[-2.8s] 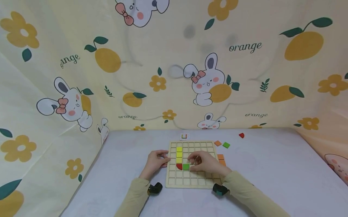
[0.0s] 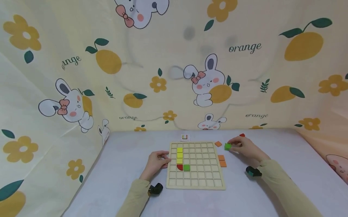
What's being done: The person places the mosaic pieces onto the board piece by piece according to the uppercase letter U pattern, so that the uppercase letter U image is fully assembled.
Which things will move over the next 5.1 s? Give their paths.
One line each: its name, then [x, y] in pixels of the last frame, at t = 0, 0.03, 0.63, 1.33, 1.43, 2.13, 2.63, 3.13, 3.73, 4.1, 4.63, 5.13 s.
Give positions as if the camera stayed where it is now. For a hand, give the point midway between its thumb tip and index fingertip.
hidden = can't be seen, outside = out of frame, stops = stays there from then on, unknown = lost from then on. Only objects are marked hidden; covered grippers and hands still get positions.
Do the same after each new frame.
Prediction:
green square tile: [228, 146] [228, 147] [210, 154] [194, 168] stops
red quarter-circle tile: [242, 135] [242, 135] [242, 135] [242, 135] [242, 135] [242, 135] [242, 135] [242, 135] [242, 136] [242, 136] [242, 137] [233, 139]
right hand: [231, 146] [231, 146] [214, 155] [198, 168] [198, 167] [197, 167] [214, 151] [241, 137] [245, 136] [246, 136] [244, 137] [236, 140]

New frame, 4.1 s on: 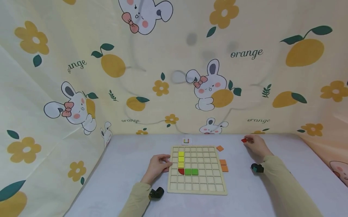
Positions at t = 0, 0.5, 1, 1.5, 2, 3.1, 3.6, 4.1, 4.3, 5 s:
red quarter-circle tile: [244, 140] [244, 141] [235, 143] [215, 162] [204, 172] stops
right hand: [247, 141] [246, 141] [238, 144] [218, 162] [206, 171] [207, 172] [206, 170] [211, 166] [221, 160] [226, 160]

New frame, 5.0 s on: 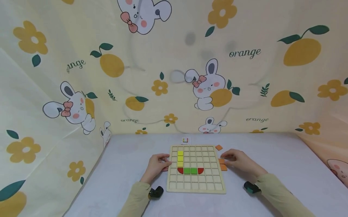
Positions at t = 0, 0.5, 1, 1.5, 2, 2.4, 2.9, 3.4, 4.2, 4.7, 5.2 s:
orange square tile: [221, 161] [222, 160] [221, 155] [207, 158] [201, 163] stops
right hand: [225, 159] [226, 160] [225, 155] [211, 158] [205, 162] [204, 163] [204, 163] [205, 164] [214, 160] [227, 163] [228, 166]

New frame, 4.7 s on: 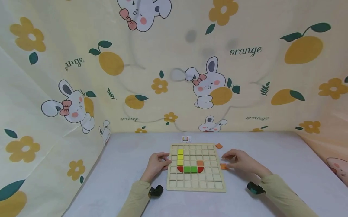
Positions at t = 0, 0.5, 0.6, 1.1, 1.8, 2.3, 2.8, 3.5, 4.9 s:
orange square tile: [223, 166] [223, 166] [223, 166] [223, 166] [215, 158] [202, 158] stops
right hand: [227, 162] [228, 165] [228, 165] [228, 165] [221, 158] [206, 157] [205, 157] [204, 156] [223, 146]

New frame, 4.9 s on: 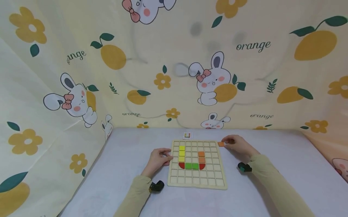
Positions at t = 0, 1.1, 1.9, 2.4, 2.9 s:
orange square tile: [221, 144] [207, 146] [203, 148] stops
right hand: [226, 143] [213, 147] [208, 148] stops

